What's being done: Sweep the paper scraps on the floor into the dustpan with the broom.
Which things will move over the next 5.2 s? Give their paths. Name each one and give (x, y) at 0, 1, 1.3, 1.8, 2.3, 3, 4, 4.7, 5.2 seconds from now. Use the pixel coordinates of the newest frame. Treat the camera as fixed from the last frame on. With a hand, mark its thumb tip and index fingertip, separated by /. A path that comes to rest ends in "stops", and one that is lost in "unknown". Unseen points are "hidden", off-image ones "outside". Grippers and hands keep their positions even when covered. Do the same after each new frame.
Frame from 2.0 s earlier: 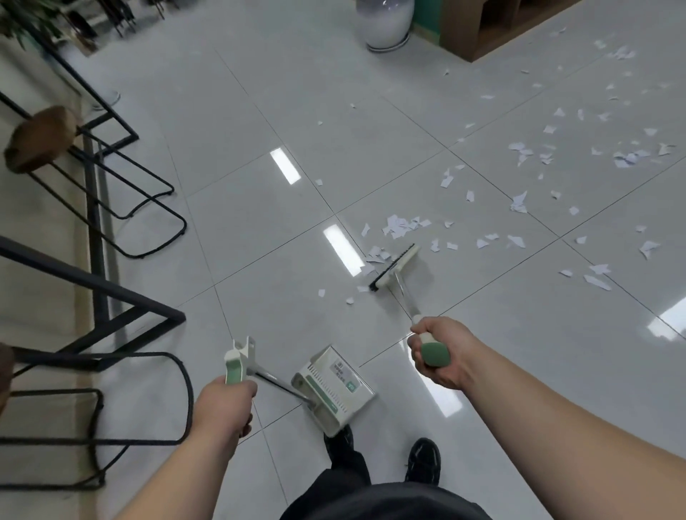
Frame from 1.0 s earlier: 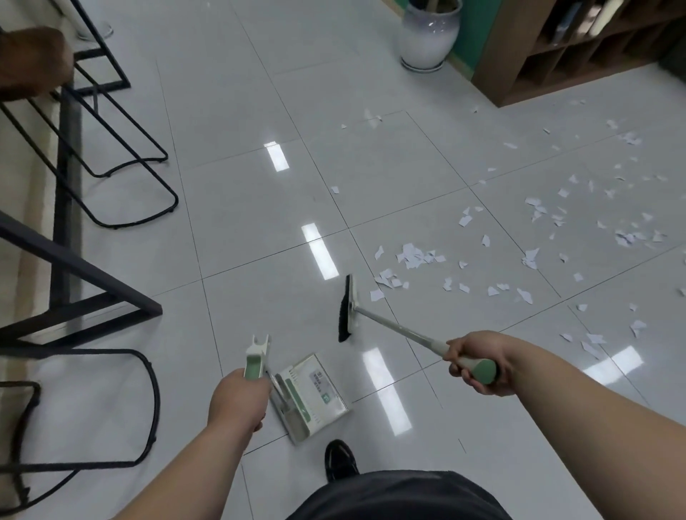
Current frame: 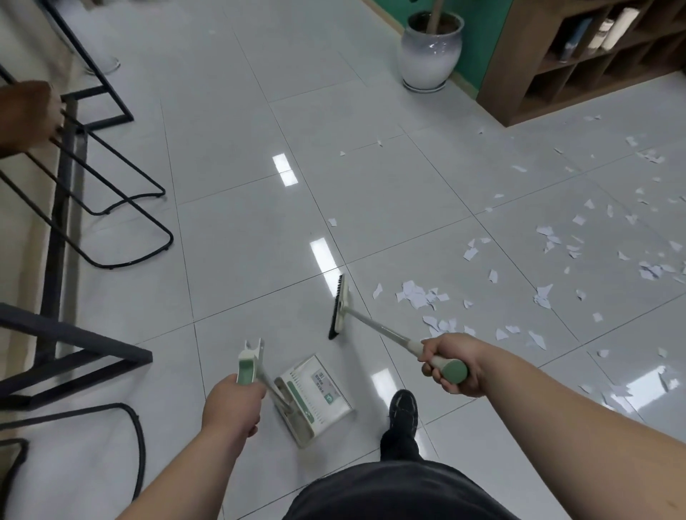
green-handled broom: (384, 329) (435, 209) (392, 183) (457, 226) (427, 244) (432, 195) (405, 213) (396, 211) (372, 175)
long-handled dustpan: (308, 399) (393, 259) (352, 233) (336, 207) (334, 213) (311, 206) (321, 216) (291, 201) (290, 194)
left hand: (255, 394)/(256, 393) (323, 247)/(325, 244) (308, 215)/(309, 210) (319, 193)/(321, 193) (305, 190)/(305, 187) (292, 191)/(294, 191) (292, 195)/(292, 192) (275, 188)/(275, 188) (261, 183)/(260, 179)
right hand: (424, 363)/(417, 354) (464, 240)/(462, 240) (412, 215)/(410, 214) (443, 261)/(446, 265) (413, 257)/(417, 260) (428, 214)/(433, 219) (401, 224)/(404, 228) (390, 223)/(394, 225) (372, 174)/(370, 174)

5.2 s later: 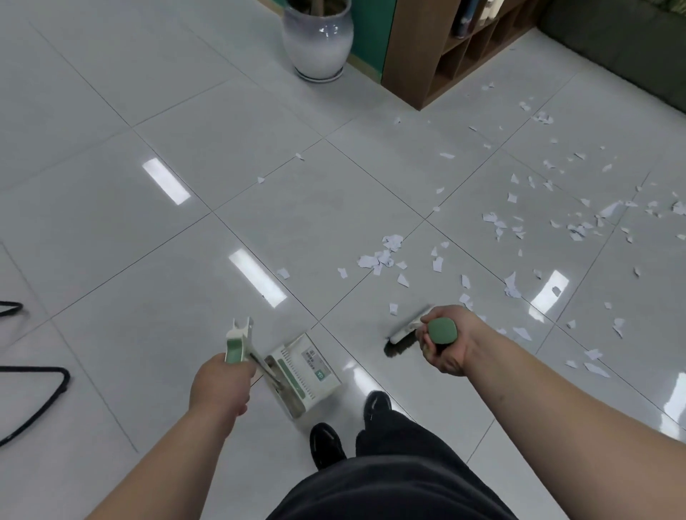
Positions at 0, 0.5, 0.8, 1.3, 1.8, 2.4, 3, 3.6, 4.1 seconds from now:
green-handled broom: (421, 328) (392, 225) (379, 160) (351, 134) (345, 184) (383, 142) (397, 164) (356, 111) (264, 89)
long-handled dustpan: (297, 375) (289, 323) (288, 258) (298, 236) (300, 266) (324, 217) (331, 229) (308, 169) (244, 123)
pile of white paper scraps: (383, 255) (379, 237) (355, 186) (329, 180) stops
left hand: (243, 373)/(242, 373) (229, 329)/(226, 326) (236, 274)/(234, 270) (230, 255)/(231, 252) (239, 272)/(240, 270) (261, 232)/(261, 229) (275, 224)/(277, 221) (249, 174)/(249, 169) (176, 122)/(174, 117)
right hand: (419, 326)/(419, 328) (393, 227)/(391, 228) (383, 168)/(386, 168) (368, 157)/(368, 153) (382, 190)/(380, 193) (433, 154)/(423, 159) (449, 156)/(443, 163) (393, 143)/(392, 138) (286, 101)/(285, 106)

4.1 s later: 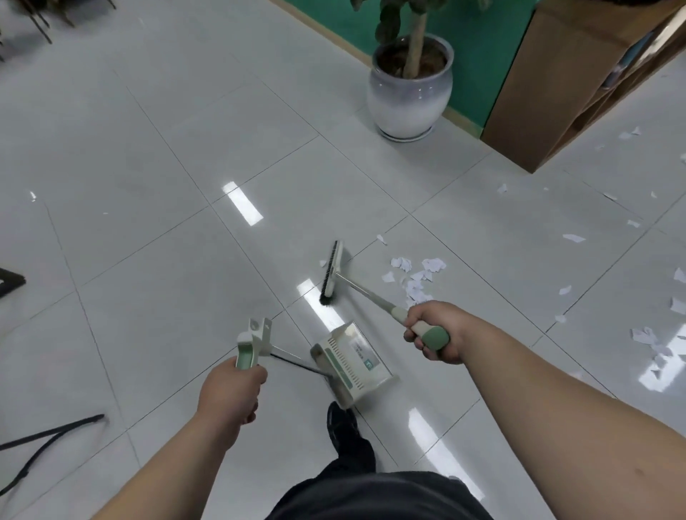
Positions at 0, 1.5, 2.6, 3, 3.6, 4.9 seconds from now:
green-handled broom: (375, 299) (426, 251) (513, 229) (507, 262) (596, 266) (538, 123)
long-handled dustpan: (346, 366) (333, 305) (428, 290) (436, 305) (462, 308) (478, 160)
pile of white paper scraps: (417, 276) (428, 228) (497, 242) (497, 242) (546, 258) (566, 295)
left hand: (257, 379)/(254, 377) (284, 290)/(285, 288) (353, 265)/(357, 261) (355, 270)/(358, 267) (387, 257)/(391, 256) (418, 130)/(419, 126)
right hand: (408, 328)/(404, 323) (445, 280)/(447, 284) (520, 254)/(517, 258) (536, 297)/(526, 297) (641, 306)/(638, 307) (544, 145)/(544, 148)

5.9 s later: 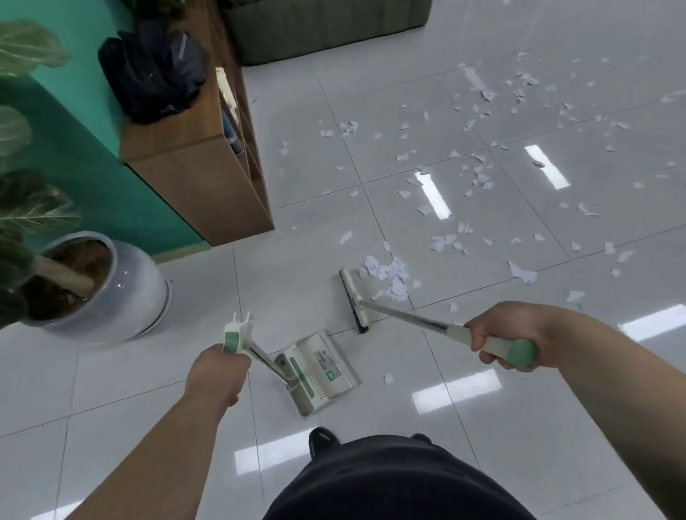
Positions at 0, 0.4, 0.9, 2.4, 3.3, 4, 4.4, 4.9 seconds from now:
green-handled broom: (413, 318) (493, 385) (528, 332) (493, 295) (371, 268) (340, 191) (370, 161) (458, 187)
long-handled dustpan: (311, 373) (365, 415) (416, 407) (399, 307) (301, 269) (289, 265) (295, 252) (341, 222)
pile of white paper scraps: (388, 274) (388, 274) (388, 274) (388, 274) (388, 274) (331, 182) (368, 146) (428, 192)
left hand: (234, 367)/(239, 365) (286, 380)/(288, 381) (331, 380)/(333, 376) (347, 277)/(348, 272) (263, 257)/(262, 256) (245, 264)/(244, 262) (255, 252)/(254, 249) (312, 215)/(310, 211)
right hand: (478, 347)/(469, 343) (578, 384)/(563, 383) (591, 391)/(592, 385) (486, 323)/(492, 323) (379, 248)/(376, 244) (353, 167)/(359, 166) (375, 164)/(382, 164) (470, 208)/(474, 210)

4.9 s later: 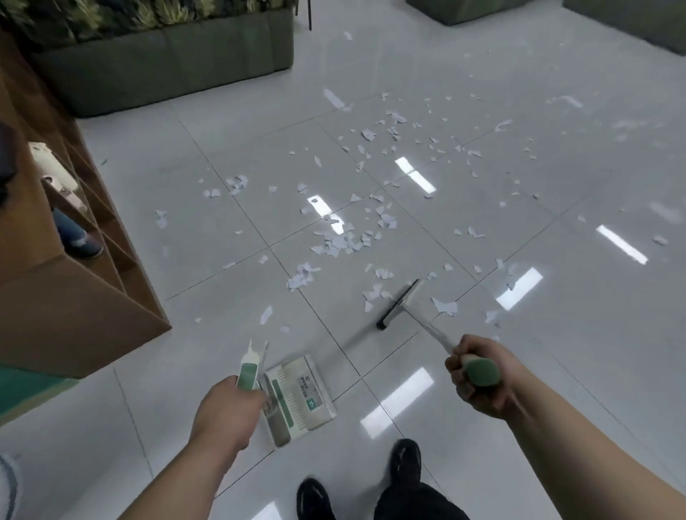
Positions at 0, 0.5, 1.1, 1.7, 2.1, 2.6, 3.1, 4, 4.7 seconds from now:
green-handled broom: (429, 327) (580, 320) (518, 246) (467, 240) (367, 272) (333, 279) (350, 239) (282, 195) (332, 120)
long-handled dustpan: (294, 400) (412, 329) (447, 305) (395, 310) (344, 347) (279, 374) (279, 339) (277, 263) (298, 191)
pile of white paper scraps: (341, 244) (341, 244) (341, 244) (363, 231) (354, 238) (354, 238) (343, 240) (336, 246) (336, 246)
left hand: (249, 402)/(246, 403) (355, 327)/(355, 325) (384, 302)/(386, 298) (337, 331)/(338, 327) (279, 385)/(277, 382) (234, 407)/(231, 404) (225, 381)/(223, 379) (238, 293)/(236, 288) (233, 208)/(235, 205)
right hand: (453, 358)/(456, 357) (581, 354)/(576, 351) (517, 268)/(518, 267) (492, 273)/(491, 268) (415, 284)/(400, 279) (382, 275)/(380, 276) (385, 246)/(384, 245) (314, 192)/(312, 198) (350, 121)/(348, 128)

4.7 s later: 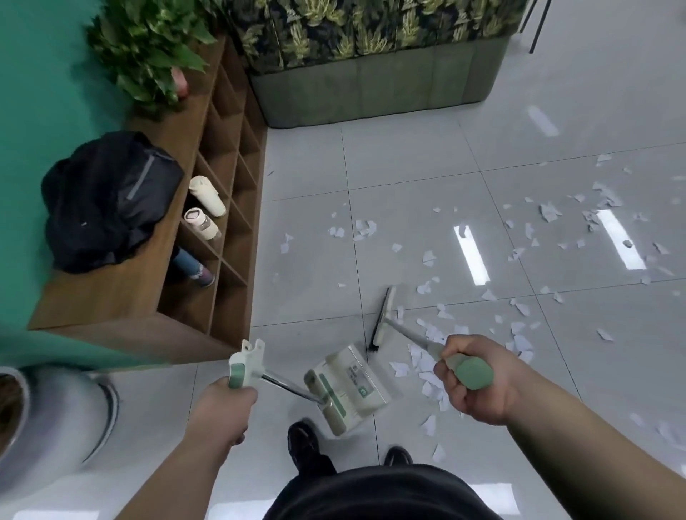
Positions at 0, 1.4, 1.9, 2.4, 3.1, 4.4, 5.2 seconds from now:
green-handled broom: (416, 339) (292, 250) (284, 210) (273, 172) (379, 163) (303, 96) (317, 57)
long-handled dustpan: (342, 390) (226, 302) (242, 267) (263, 230) (319, 190) (272, 134) (277, 108)
left hand: (243, 401)/(246, 398) (187, 289)/(190, 291) (196, 271)/(200, 273) (217, 235)/(222, 236) (264, 180)/(268, 181) (242, 126)/(244, 128) (246, 99)/(247, 102)
right hand: (440, 361)/(439, 355) (302, 269)/(307, 269) (298, 230)/(301, 233) (287, 179)/(288, 179) (391, 182)/(391, 184) (313, 103)/(313, 106) (321, 61)/(322, 64)

